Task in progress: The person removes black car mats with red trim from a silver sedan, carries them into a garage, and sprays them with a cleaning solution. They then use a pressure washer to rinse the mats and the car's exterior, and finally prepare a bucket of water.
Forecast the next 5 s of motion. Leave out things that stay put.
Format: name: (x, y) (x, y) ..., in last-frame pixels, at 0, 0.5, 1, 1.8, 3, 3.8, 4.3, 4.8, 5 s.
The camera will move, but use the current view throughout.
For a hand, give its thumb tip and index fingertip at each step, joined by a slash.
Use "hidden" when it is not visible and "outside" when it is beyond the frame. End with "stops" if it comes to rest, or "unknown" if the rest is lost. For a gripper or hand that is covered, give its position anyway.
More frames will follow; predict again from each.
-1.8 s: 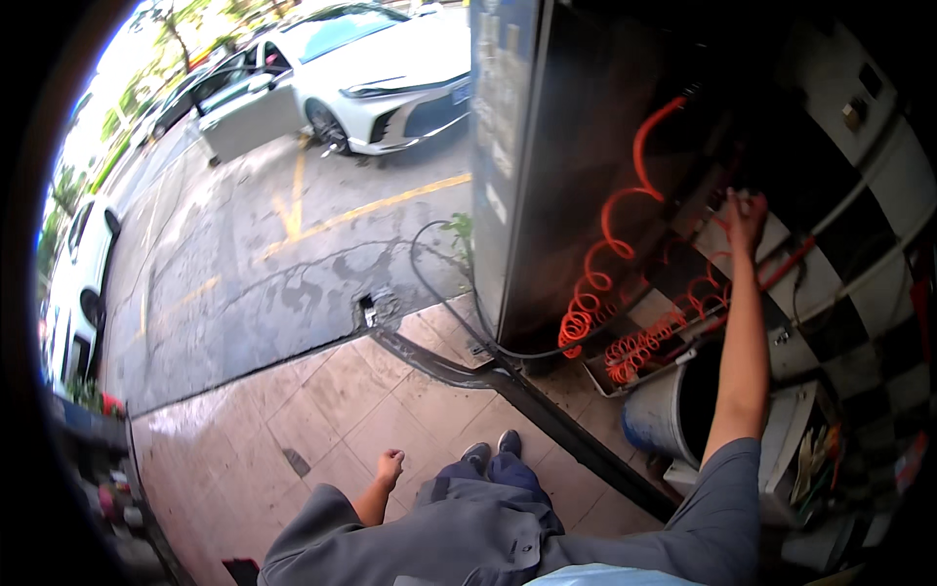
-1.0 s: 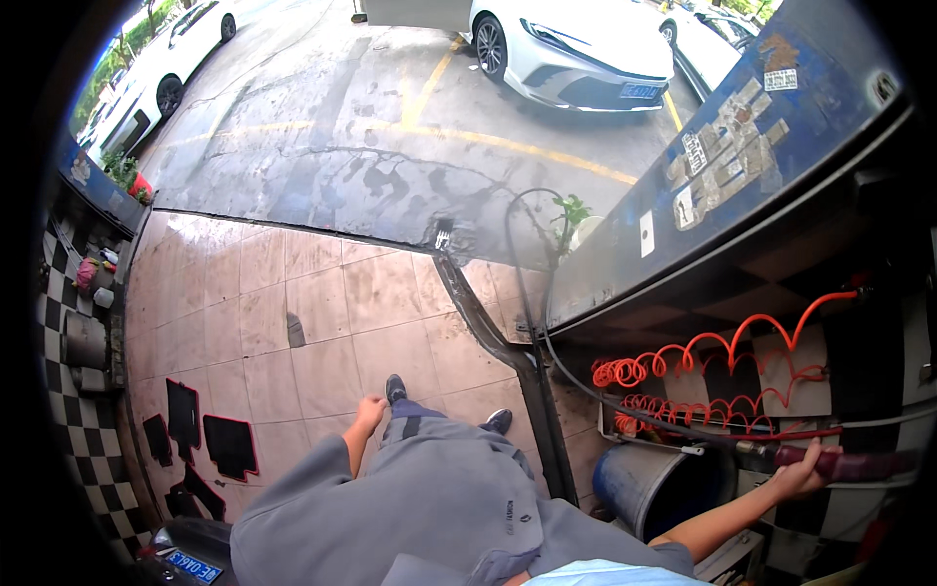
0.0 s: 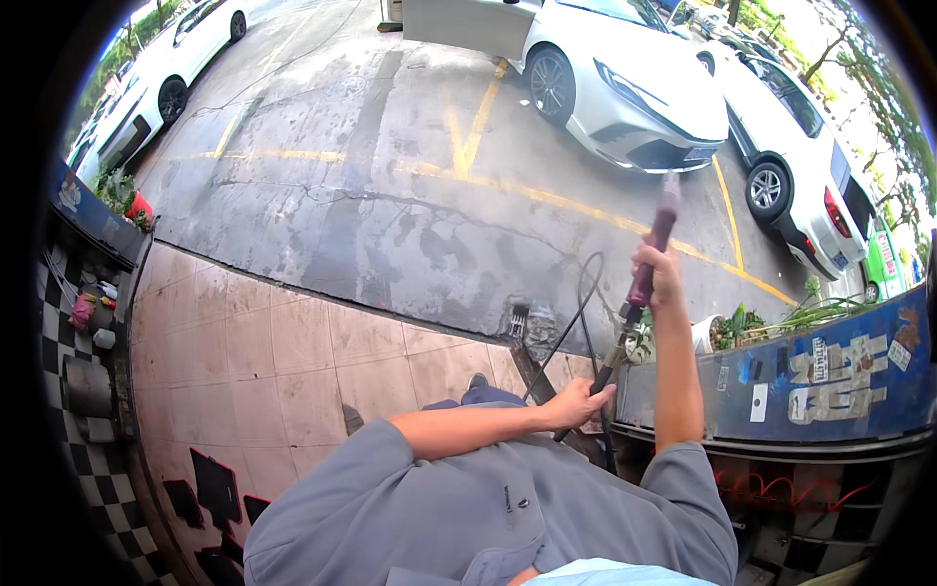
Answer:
maroon pressure washer gun: (656, 246) (543, 142) (486, 85) (448, 40) (473, 6) (472, 25) (476, 22) stops
black pressure washer hose: (586, 403) (489, 216) (419, 104) (394, 41) (418, 13) (414, 26) stops
left hand: (613, 389)/(589, 410) (503, 206)/(485, 225) (431, 100)/(415, 108) (398, 41)/(389, 42) (424, 13)/(417, 12) (418, 28)/(412, 25) stops
right hand: (639, 252)/(644, 237) (537, 133)/(541, 139) (483, 78)/(485, 82) (449, 37)/(450, 39) (471, 6)/(472, 7) (469, 25)/(468, 27) (472, 22)/(471, 24) stops

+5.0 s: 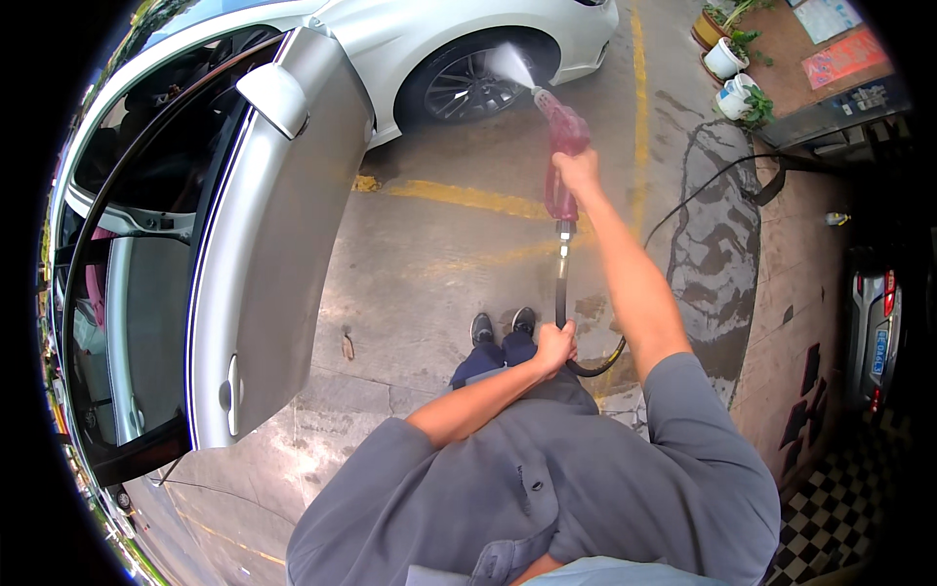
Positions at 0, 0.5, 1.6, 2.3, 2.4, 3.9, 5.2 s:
maroon pressure washer gun: (565, 144) (507, 191) (860, 334) (842, 364) (845, 365) (898, 228) (888, 105)
black pressure washer hose: (564, 344) (564, 363) (746, 353) (802, 302) (807, 301) (883, 205) (862, 139)
left hand: (573, 320)/(569, 342) (572, 345)/(571, 367) (777, 352)/(768, 350) (818, 326)/(813, 319) (821, 325)/(816, 319) (888, 235)/(885, 230) (866, 136)/(863, 134)
right hand: (559, 156)/(560, 157) (505, 205)/(507, 203) (861, 334)/(857, 314) (843, 366)/(843, 355) (846, 365)/(845, 353) (897, 233)/(894, 226) (888, 111)/(884, 109)

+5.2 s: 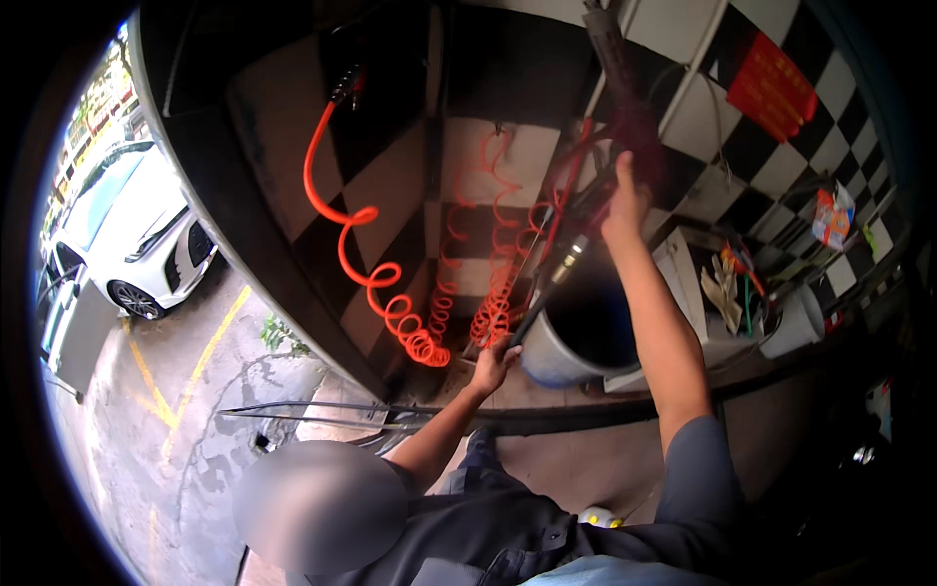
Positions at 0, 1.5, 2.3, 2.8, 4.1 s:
black pressure washer hose: (490, 366) (505, 336) (505, 336) hidden hidden
white pump sprayer with yellow top: (597, 519) (597, 519) (628, 532) (778, 495) (833, 384)
left hand: (521, 351)/(517, 346) (504, 367)/(496, 357) (591, 457)/(584, 456) (745, 478)/(741, 478) (836, 382)/(836, 382)
right hand: (629, 156)/(620, 169) (582, 572)/(580, 577) (617, 529)/(616, 534) (770, 491)/(766, 496) (842, 468)/(842, 473)

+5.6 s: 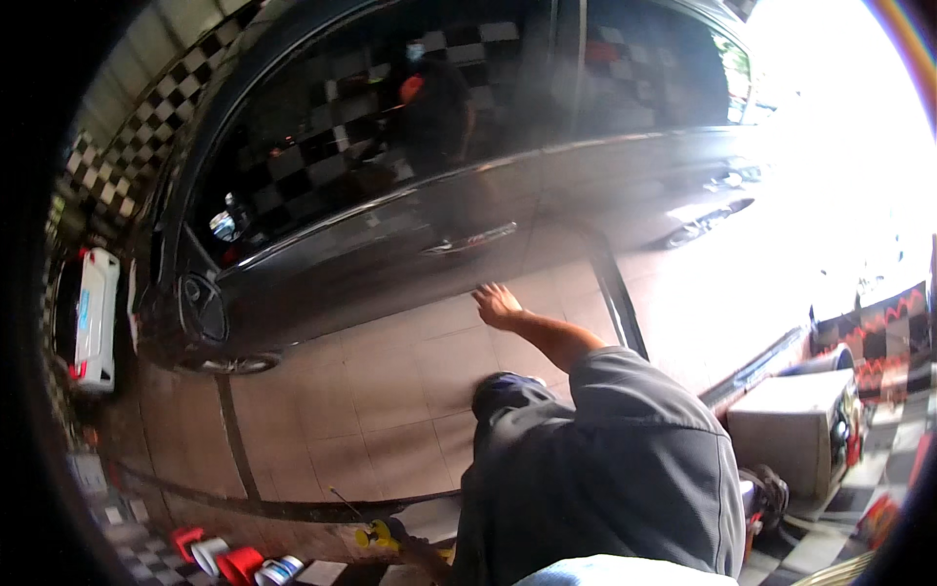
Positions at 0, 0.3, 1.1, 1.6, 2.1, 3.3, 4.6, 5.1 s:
white pump sprayer with yellow top: (403, 527) (353, 509) (210, 498) (163, 473) (135, 444) (124, 410) (110, 395) (92, 343)
white paper slip: hidden hidden (163, 220) (163, 220) (163, 220) (163, 217) hidden (124, 282)
left hand: (378, 503)/(391, 512) (320, 495)/(330, 505) (207, 505)/(215, 508) (161, 480)/(166, 482) (130, 450)/(135, 453) (122, 394)/(127, 398) (107, 395)/(110, 399) (91, 342)/(93, 345)
right hand: (491, 311)/(485, 294) (599, 406)/(598, 408) (269, 420)/(270, 414) (176, 437)/(178, 434) (138, 406)/(140, 405) (179, 214)/(183, 209) (167, 376)/(172, 374) (126, 269)/(127, 267)

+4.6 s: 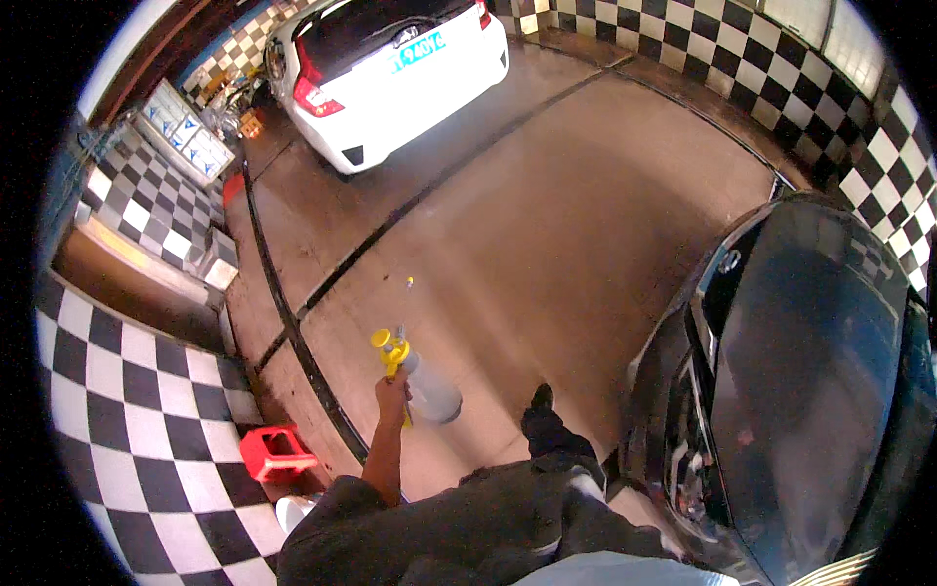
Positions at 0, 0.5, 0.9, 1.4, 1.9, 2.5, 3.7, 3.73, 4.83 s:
white pump sprayer with yellow top: (416, 378) (429, 179) (482, 84) (535, 21) (538, 1) outside outside outside outside
left hand: (400, 366)/(402, 380) (429, 173)/(428, 184) (478, 81)/(476, 87) (529, 18)/(529, 23) (536, 1)/(535, 3) outside outside outside outside
right hand: (627, 491)/(635, 492) (671, 197)/(672, 194) (650, 278)/(653, 285) (653, 138)/(658, 147) (638, 110)/(641, 113) outside outside outside outside

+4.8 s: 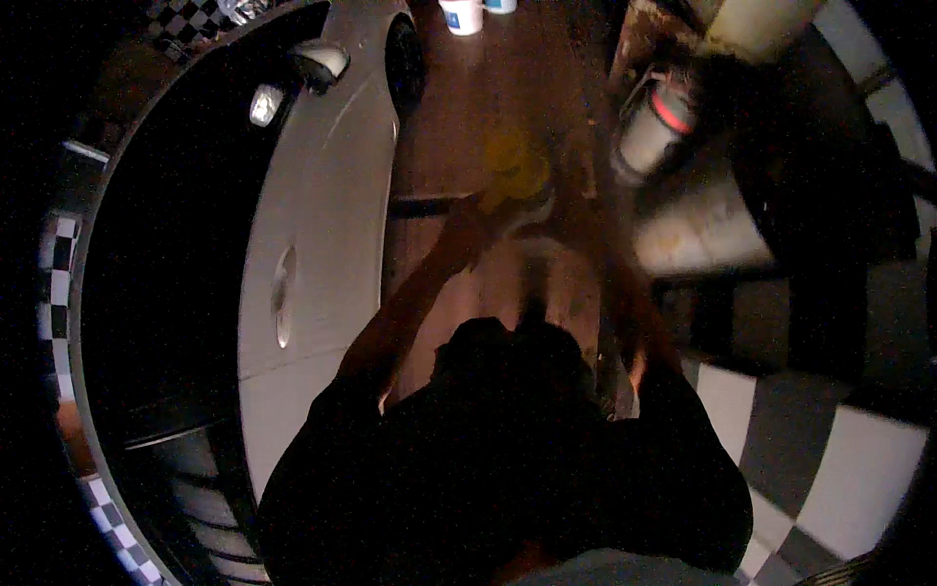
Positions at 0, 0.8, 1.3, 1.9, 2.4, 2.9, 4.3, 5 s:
white pump sprayer with yellow top: (515, 179) (524, 36) outside outside (506, 21) (504, 52) (503, 51) (510, 59)
left hand: (511, 216)/(504, 208) (536, 31)/(525, 38) (553, 6)/(548, 4) outside (516, 8)/(510, 12) (515, 42)/(511, 45) (575, 34)/(574, 36) (577, 29)/(574, 31)
right hand: (552, 236)/(563, 213) (535, 63)/(545, 55) outside outside outside (507, 36)/(498, 35) (511, 52)/(503, 56) (495, 47)/(496, 49)

